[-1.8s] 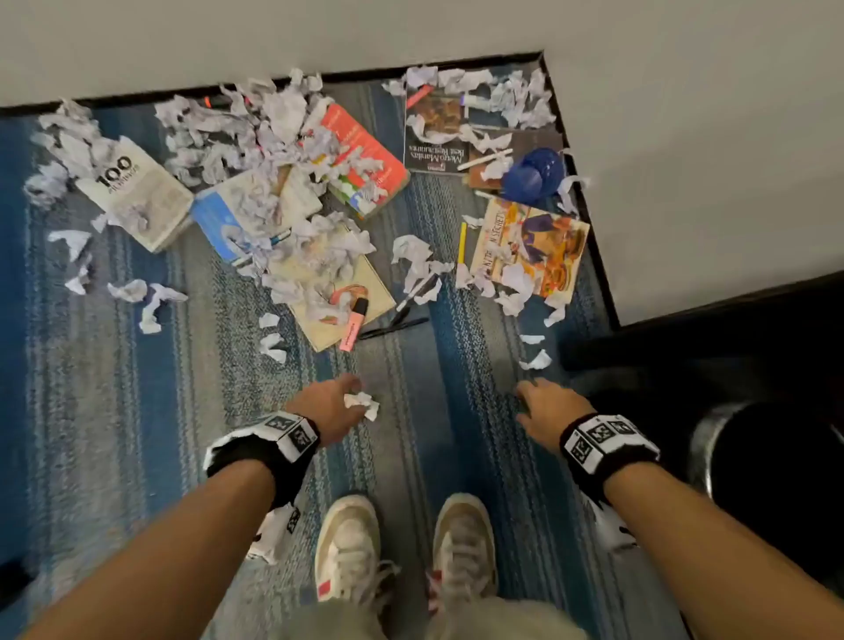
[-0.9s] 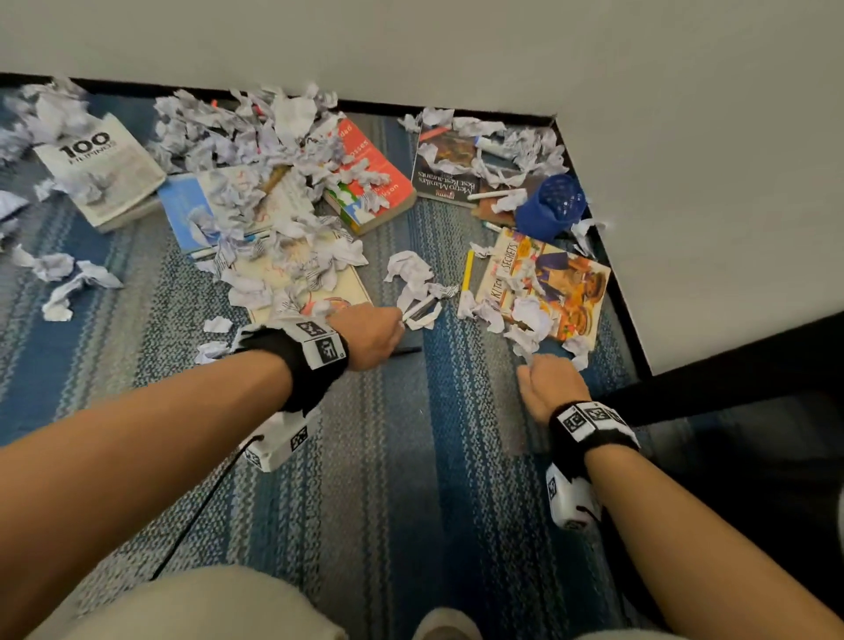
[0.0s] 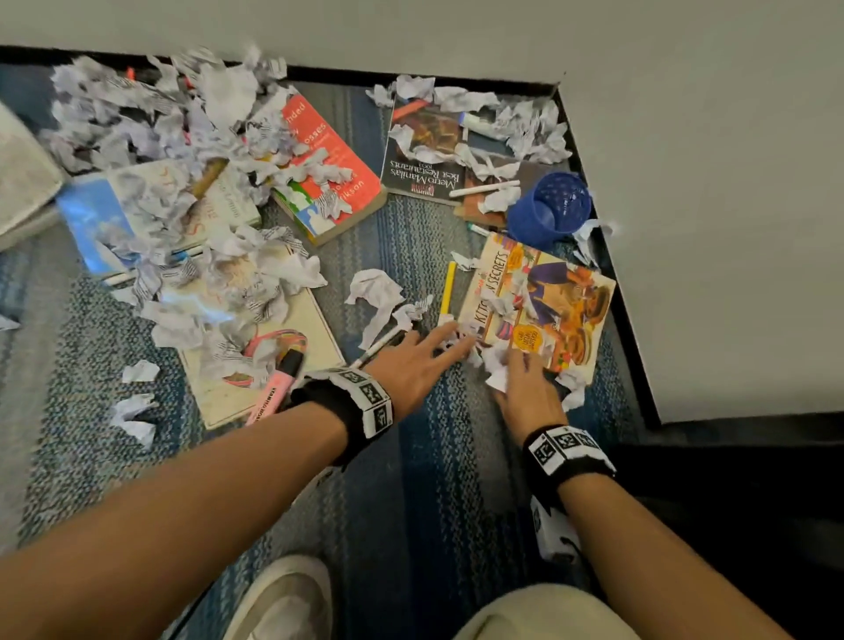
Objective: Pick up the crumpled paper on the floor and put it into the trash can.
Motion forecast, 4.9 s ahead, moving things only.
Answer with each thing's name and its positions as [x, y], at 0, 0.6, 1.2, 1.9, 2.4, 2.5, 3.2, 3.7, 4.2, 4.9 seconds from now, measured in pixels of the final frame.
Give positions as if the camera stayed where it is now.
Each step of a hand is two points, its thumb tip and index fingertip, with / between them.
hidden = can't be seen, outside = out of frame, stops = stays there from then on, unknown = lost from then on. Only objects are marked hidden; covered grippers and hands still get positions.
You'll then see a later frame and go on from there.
crumpled white paper bunch: [458, 337] [443, 366] [390, 299] [359, 301] [322, 316] [337, 311] [276, 349] [204, 362] [220, 308] [213, 204]
crumpled white paper bunch: [497, 368] [555, 370] [489, 279] [421, 365] [451, 356] [486, 364] [485, 388] [256, 394] [359, 381] [443, 359]
yellow pen: [447, 292] [432, 294] [428, 305] stops
left hand: [410, 374]/[472, 331] [452, 359]/[427, 348] [405, 308]/[380, 274] [353, 305]/[348, 292] [318, 321]/[325, 315] [358, 324]/[343, 336] [277, 364]/[274, 337] [225, 385]/[181, 357] [240, 346]/[232, 320] [182, 225]/[208, 207]
right hand: [487, 384]/[504, 359] [549, 388]/[576, 381] [479, 296]/[504, 264] [421, 384]/[423, 351] [448, 363]/[464, 348] [477, 367]/[491, 350] [465, 374]/[484, 362] [307, 376]/[319, 388] [410, 375]/[420, 372] [462, 355]/[492, 324]

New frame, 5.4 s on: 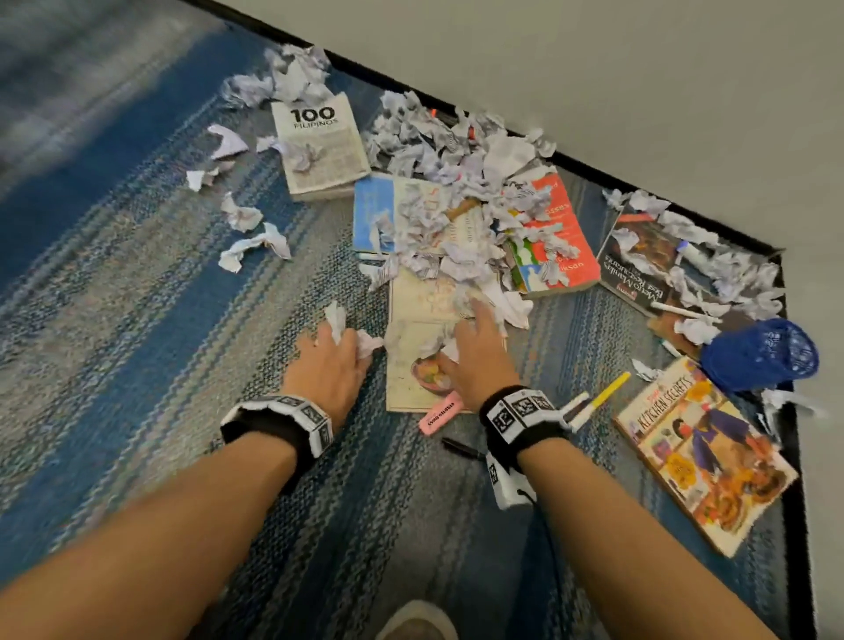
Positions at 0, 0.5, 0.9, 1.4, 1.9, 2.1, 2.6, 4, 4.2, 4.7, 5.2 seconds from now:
crumpled white paper bunch: [350, 333] [406, 302] [459, 327] outside hidden outside hidden hidden hidden hidden hidden
crumpled white paper bunch: [451, 348] [511, 349] [575, 408] outside hidden hidden hidden hidden hidden hidden hidden
crumpled white paper bunch: [694, 293] [694, 293] [694, 293] [694, 293] [694, 293] [694, 293] [694, 293] [694, 293] [694, 293] [694, 293] [711, 310]
crumpled white paper bunch: [781, 404] [781, 404] [781, 404] [781, 404] [781, 404] [781, 404] [781, 404] [781, 404] [786, 404] [770, 407] [830, 338]
left hand: [370, 354]/[345, 344] [421, 329]/[409, 314] [451, 357]/[464, 334] outside unknown
right hand: [438, 356]/[455, 338] [495, 356]/[508, 343] [558, 416]/[571, 418] outside unknown

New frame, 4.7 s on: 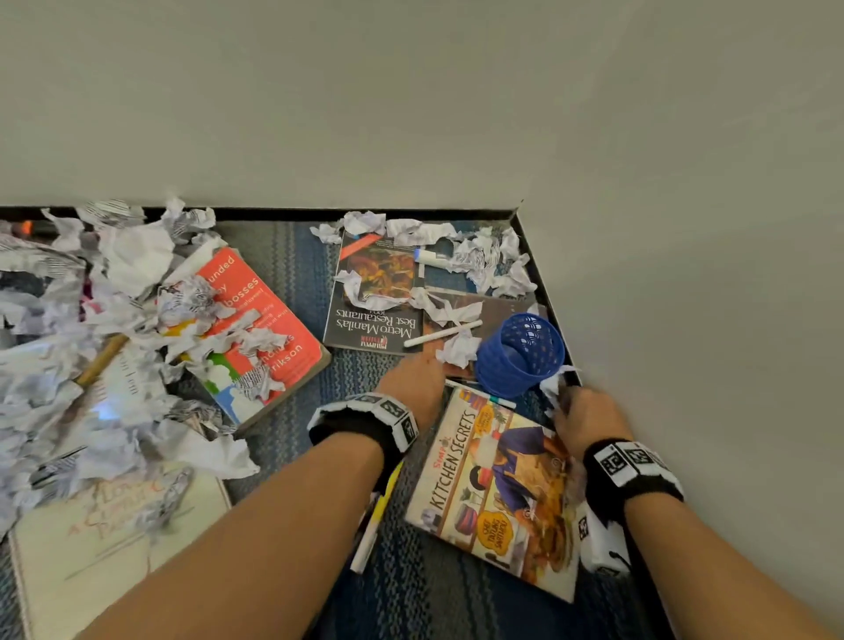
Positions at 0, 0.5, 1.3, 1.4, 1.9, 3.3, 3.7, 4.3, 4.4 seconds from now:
crumpled white paper bunch: [446, 310] [465, 317] [411, 274] [421, 264] [447, 240] [432, 261] [410, 233] [400, 315] [398, 321]
crumpled white paper bunch: [558, 385] [563, 310] [516, 317] [513, 312] [499, 261] [471, 273] [484, 271] [509, 262] [497, 260]
left hand: [428, 387]/[432, 370] [467, 367]/[461, 291] [420, 281]/[406, 290] [431, 263]/[419, 271] [444, 249]/[447, 223] [417, 257]/[425, 245] [397, 226]/[394, 221] [413, 332]/[394, 286] [396, 327]/[388, 289]
right hand: [557, 404]/[563, 401] [568, 298]/[580, 310] [516, 316]/[522, 321] [516, 307]/[523, 308] [487, 277]/[501, 234] [489, 284]/[473, 246] [484, 284]/[476, 273] [501, 263]/[508, 260] [490, 264]/[491, 236]

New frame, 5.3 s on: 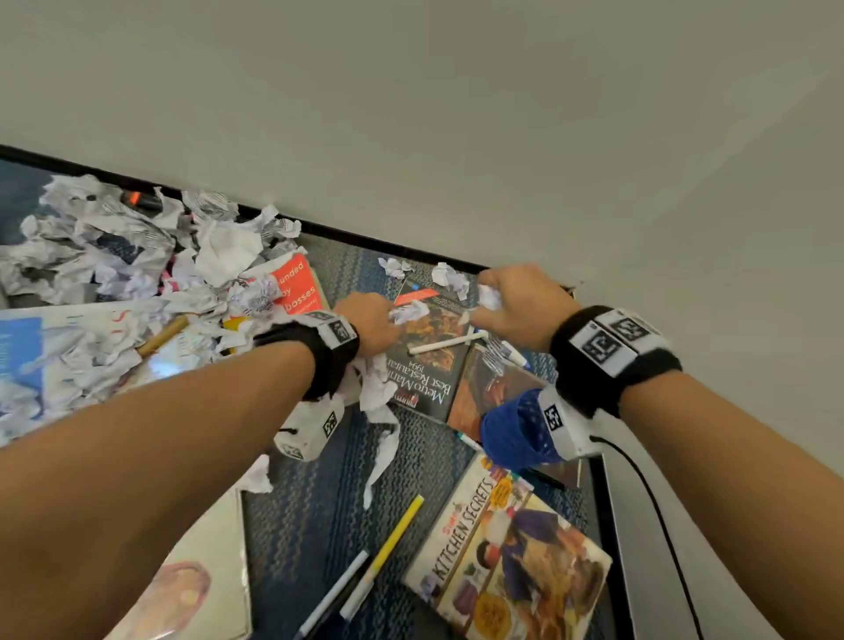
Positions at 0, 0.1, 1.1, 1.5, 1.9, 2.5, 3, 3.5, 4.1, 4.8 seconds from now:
crumpled white paper bunch: [380, 369] [368, 368] [289, 322] [298, 303] [299, 298] [289, 287] [51, 327] [247, 339] hidden hidden
crumpled white paper bunch: [488, 298] [435, 310] [453, 287] [422, 276] [384, 266] [331, 353] [226, 435] [318, 400] hidden hidden
left hand: [404, 325]/[381, 337] [406, 320]/[378, 334] [315, 357]/[278, 275] [298, 313]/[285, 281] [298, 307]/[283, 255] [285, 293]/[272, 281] [7, 312]/outside [259, 330]/[258, 324] outside unknown
right hand: [465, 313]/[481, 308] [416, 327]/[430, 308] [446, 307]/[458, 280] [425, 290]/[430, 261] [374, 269]/[391, 258] [317, 323]/[327, 306] [237, 444]/[222, 423] [314, 405]/[329, 382] outside unknown

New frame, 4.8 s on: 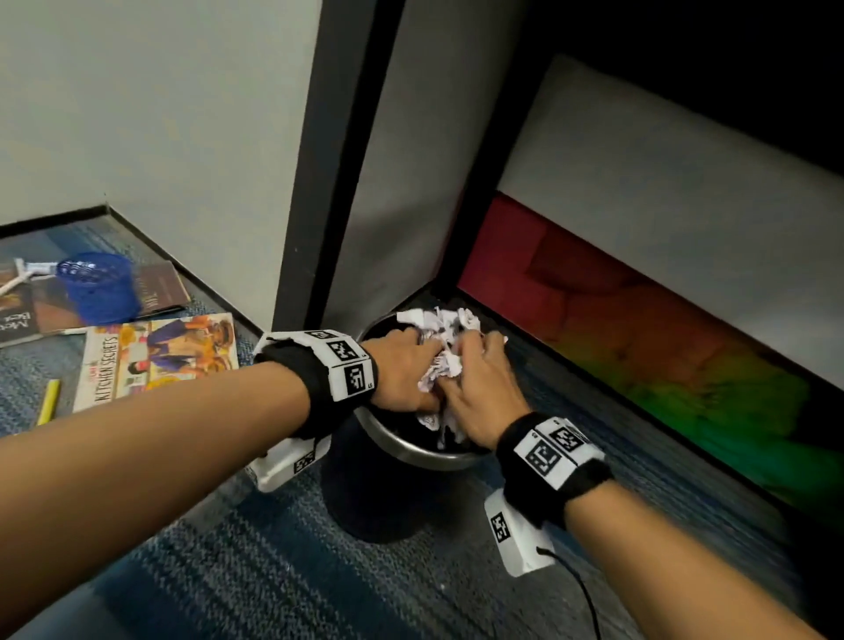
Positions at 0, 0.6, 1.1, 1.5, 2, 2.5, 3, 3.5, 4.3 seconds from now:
crumpled white paper bunch: [433, 346] [399, 407] hidden hidden hidden hidden hidden hidden hidden
crumpled white paper bunch: [456, 346] [422, 427] hidden hidden hidden hidden hidden hidden hidden
left hand: [440, 403]/[435, 359] [351, 349]/[332, 346] outside outside outside outside outside outside outside
right hand: [439, 377]/[455, 349] [390, 343]/[420, 359] outside outside outside outside outside outside outside

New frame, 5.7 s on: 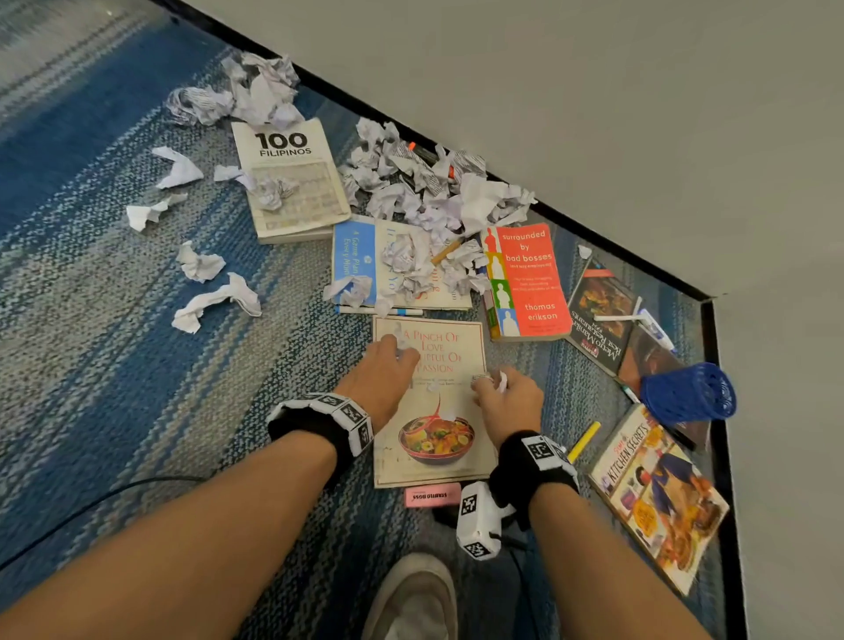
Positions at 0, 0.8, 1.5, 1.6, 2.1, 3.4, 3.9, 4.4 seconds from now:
crumpled white paper bunch: [400, 348] [416, 312] [414, 263] [421, 270] [387, 251] outside outside outside
crumpled white paper bunch: [500, 383] [486, 312] [446, 267] [452, 266] [413, 241] outside outside outside
left hand: [388, 381]/[404, 363] [412, 343]/[423, 324] [396, 279]/[414, 253] [416, 290]/[411, 268] [391, 269]/[375, 260] outside/[843, 426] outside outside
right hand: [477, 377]/[478, 386] [470, 312]/[476, 305] [452, 279]/[465, 261] [460, 271]/[471, 264] [415, 239]/[416, 194] outside outside outside

